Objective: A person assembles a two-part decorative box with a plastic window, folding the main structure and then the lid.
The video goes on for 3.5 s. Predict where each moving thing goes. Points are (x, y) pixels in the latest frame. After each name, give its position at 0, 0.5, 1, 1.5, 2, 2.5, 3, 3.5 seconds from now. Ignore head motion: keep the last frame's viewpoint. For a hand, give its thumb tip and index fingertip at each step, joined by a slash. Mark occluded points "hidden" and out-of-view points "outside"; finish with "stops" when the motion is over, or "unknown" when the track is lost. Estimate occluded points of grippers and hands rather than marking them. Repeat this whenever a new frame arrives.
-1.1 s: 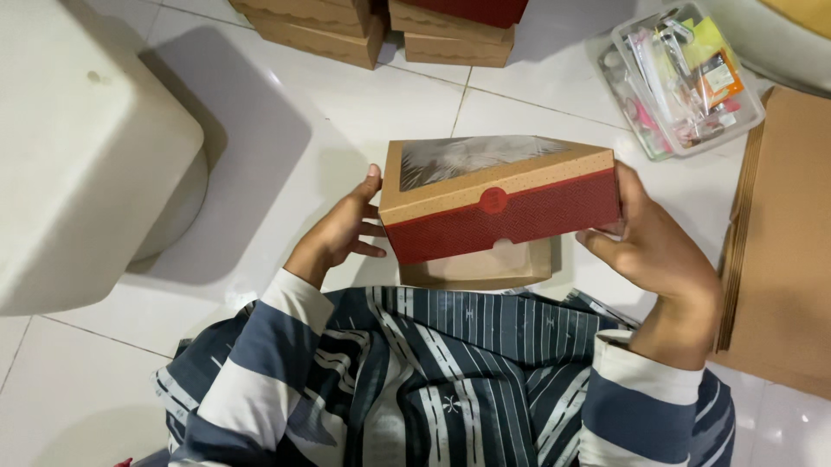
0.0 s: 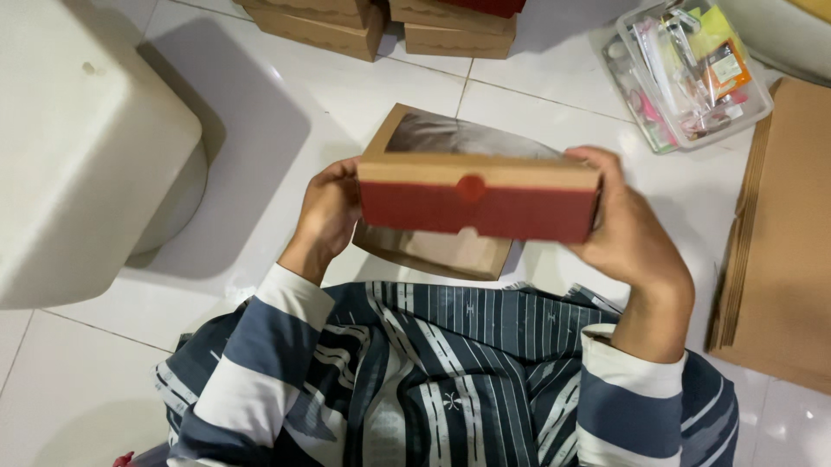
red and brown box lid with plastic window: (475, 195) (444, 190) (444, 194) (436, 166) (436, 165) (429, 161) (436, 158) (440, 183)
brown cardboard box base: (441, 240) (444, 190) (444, 194) (436, 166) (436, 165) (429, 161) (436, 158) (444, 199)
left hand: (363, 187)/(378, 162) (355, 173)/(350, 156) (378, 173)/(358, 164) (367, 161)/(355, 161) (376, 157)/(361, 170) (370, 186)/(348, 180) (394, 180)/(357, 157) (366, 162)/(342, 138)
right hand: (555, 232)/(572, 155) (552, 257)/(528, 192) (504, 223)/(534, 203) (519, 208)/(514, 203) (503, 221)/(502, 205) (490, 211)/(504, 188) (493, 212)/(503, 196) (508, 228)/(534, 173)

